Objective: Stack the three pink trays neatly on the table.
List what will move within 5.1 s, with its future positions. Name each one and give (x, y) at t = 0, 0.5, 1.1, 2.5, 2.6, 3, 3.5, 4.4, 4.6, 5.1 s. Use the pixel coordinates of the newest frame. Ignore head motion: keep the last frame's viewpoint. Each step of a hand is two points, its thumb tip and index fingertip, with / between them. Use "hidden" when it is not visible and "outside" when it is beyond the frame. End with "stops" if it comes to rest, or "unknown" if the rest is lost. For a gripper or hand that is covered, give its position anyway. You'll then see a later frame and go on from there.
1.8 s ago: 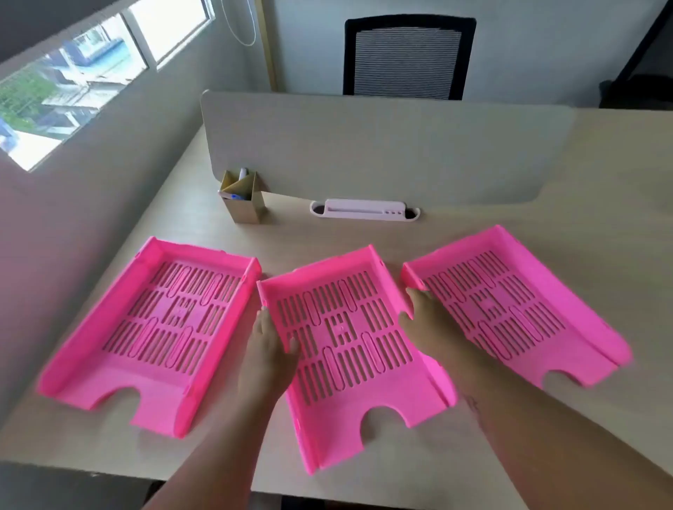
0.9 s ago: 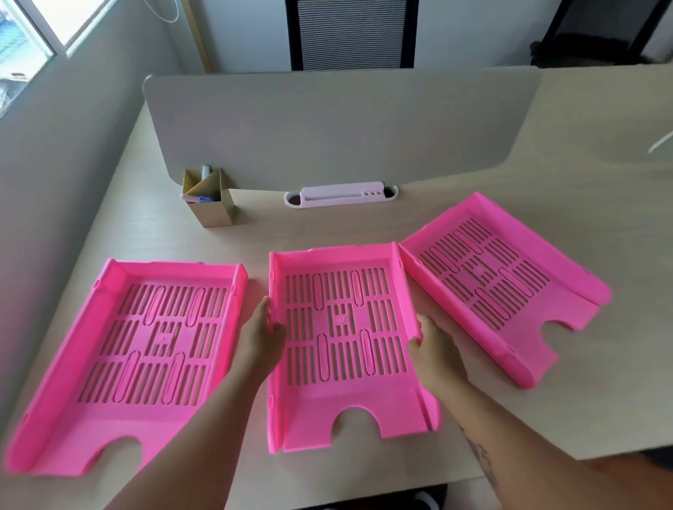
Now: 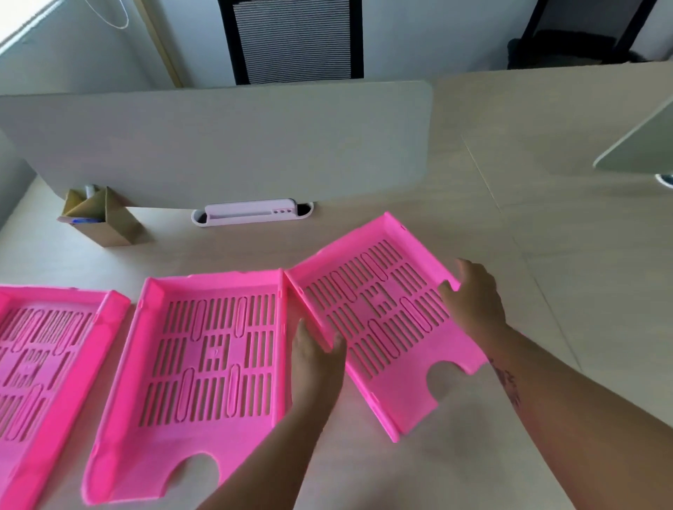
pink plastic letter tray: (387, 315) (406, 310) (232, 343) (252, 333) (247, 334) (251, 329) stops
pink plastic letter tray: (26, 379) (26, 379) (26, 379) (26, 379) (26, 379) (26, 379) (48, 380) (163, 303) (227, 302) (249, 314)
left hand: (340, 336)/(326, 318) (338, 335)/(339, 343) (130, 347)/(137, 350) (165, 331)/(183, 344) (161, 328)/(169, 330) outside outside outside/(3, 340) (87, 339)/(83, 355) (126, 356)/(128, 372)
right hand: (448, 281)/(460, 261) (479, 284)/(485, 290) (320, 338)/(323, 347) (319, 326)/(329, 322) (304, 317)/(325, 300) (120, 319)/(138, 288) (53, 380)/(80, 363) (212, 284)/(224, 281) (288, 288)/(295, 287) (317, 300)/(320, 297)

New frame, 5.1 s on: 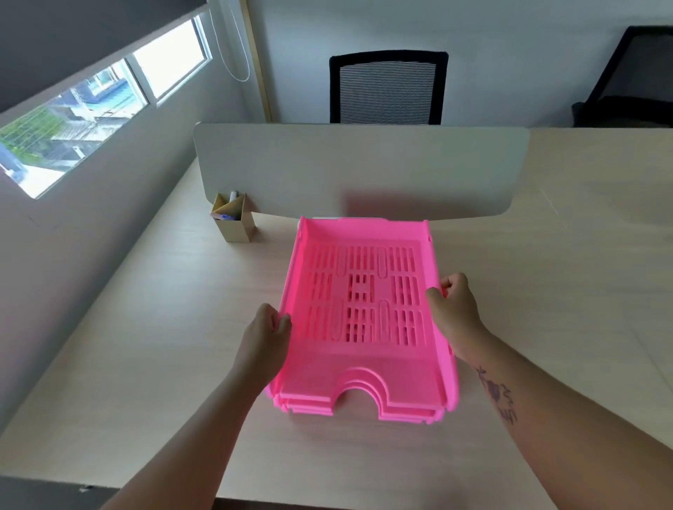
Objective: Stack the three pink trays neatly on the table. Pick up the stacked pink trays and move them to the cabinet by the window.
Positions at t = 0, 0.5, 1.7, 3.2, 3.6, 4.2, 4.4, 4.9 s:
pink plastic letter tray: (361, 331) (361, 331) (361, 331) (195, 176) outside hidden hidden hidden
pink plastic letter tray: (361, 318) (361, 318) (361, 316) (159, 100) hidden hidden hidden hidden
pink plastic letter tray: (361, 303) (360, 301) (359, 301) outside hidden hidden hidden hidden
left hand: (283, 314)/(280, 328) (293, 319)/(294, 319) (292, 366)/(302, 353) outside unknown
right hand: (435, 291)/(438, 288) (429, 288)/(424, 282) (421, 368)/(418, 364) outside/(271, 15) unknown

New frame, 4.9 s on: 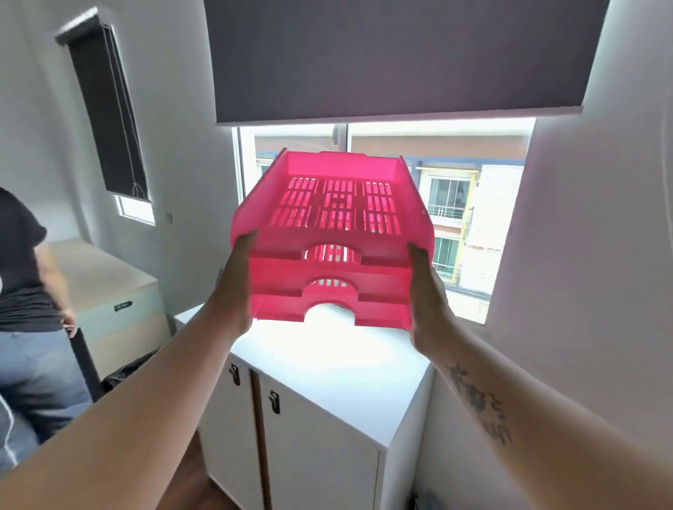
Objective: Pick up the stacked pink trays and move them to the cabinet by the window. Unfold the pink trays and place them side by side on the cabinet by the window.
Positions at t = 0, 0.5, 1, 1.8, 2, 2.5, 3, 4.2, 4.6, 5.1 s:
pink plastic letter tray: (331, 299) (285, 292) (286, 309) (285, 338) (287, 332) stops
pink plastic letter tray: (332, 268) (286, 269) (290, 286) (286, 316) (286, 313) (286, 313) (286, 313) (291, 311) (321, 305) (377, 354)
pink plastic letter tray: (335, 212) (299, 231) (306, 264) (305, 304) (299, 299) (284, 283) (227, 292) (225, 309) stops
left hand: (255, 229)/(282, 240) (229, 236)/(246, 246) (243, 266)/(256, 271) (246, 294)/(260, 307) (245, 276)/(258, 286) (232, 267)/(240, 270) (174, 283)/(184, 280) (262, 303)/(263, 309) (288, 293)/(286, 297) (340, 332)/(347, 332)
right hand: (410, 242)/(390, 246) (331, 255)/(325, 256) (318, 289)/(319, 286) (298, 317)/(313, 324) (296, 296)/(323, 304) (296, 280)/(289, 274) (248, 287)/(250, 287) (328, 325)/(330, 328) (367, 321)/(368, 324) (430, 381)/(426, 381)

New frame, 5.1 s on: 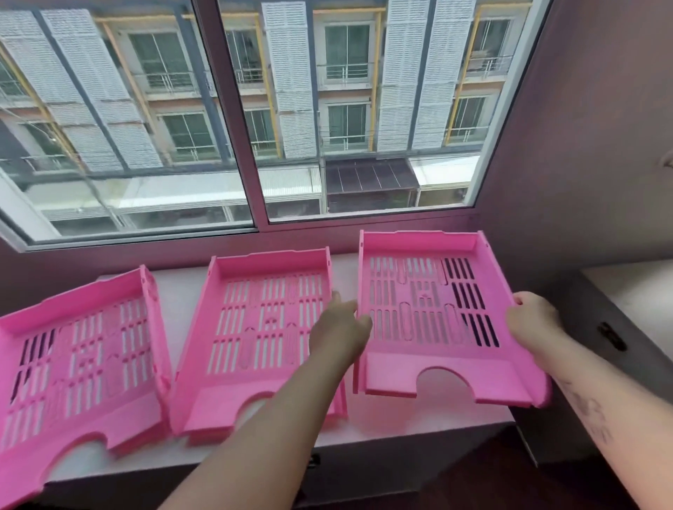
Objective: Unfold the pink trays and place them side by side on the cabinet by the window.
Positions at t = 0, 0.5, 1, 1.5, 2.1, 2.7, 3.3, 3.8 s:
pink plastic letter tray: (265, 339) (269, 338) (268, 323) (265, 316) stops
pink plastic letter tray: (429, 315) (422, 325) (398, 311) (390, 303) stops
pink plastic letter tray: (79, 384) (79, 384) (79, 384) (79, 384) (79, 384) (72, 378) (113, 342) (129, 329)
left hand: (363, 315)/(356, 304) (324, 352)/(311, 330) (319, 356)/(307, 329) (316, 334)/(303, 315) (343, 325)/(319, 301) (159, 332)/(137, 316) (169, 328)/(169, 310) (178, 322)/(182, 305)
right hand: (520, 315)/(504, 315) (441, 345)/(445, 312) (394, 334)/(401, 305) (389, 316)/(396, 291) (447, 308)/(457, 271) (324, 315)/(331, 281) (332, 317)/(335, 284) (330, 316)/(334, 284)

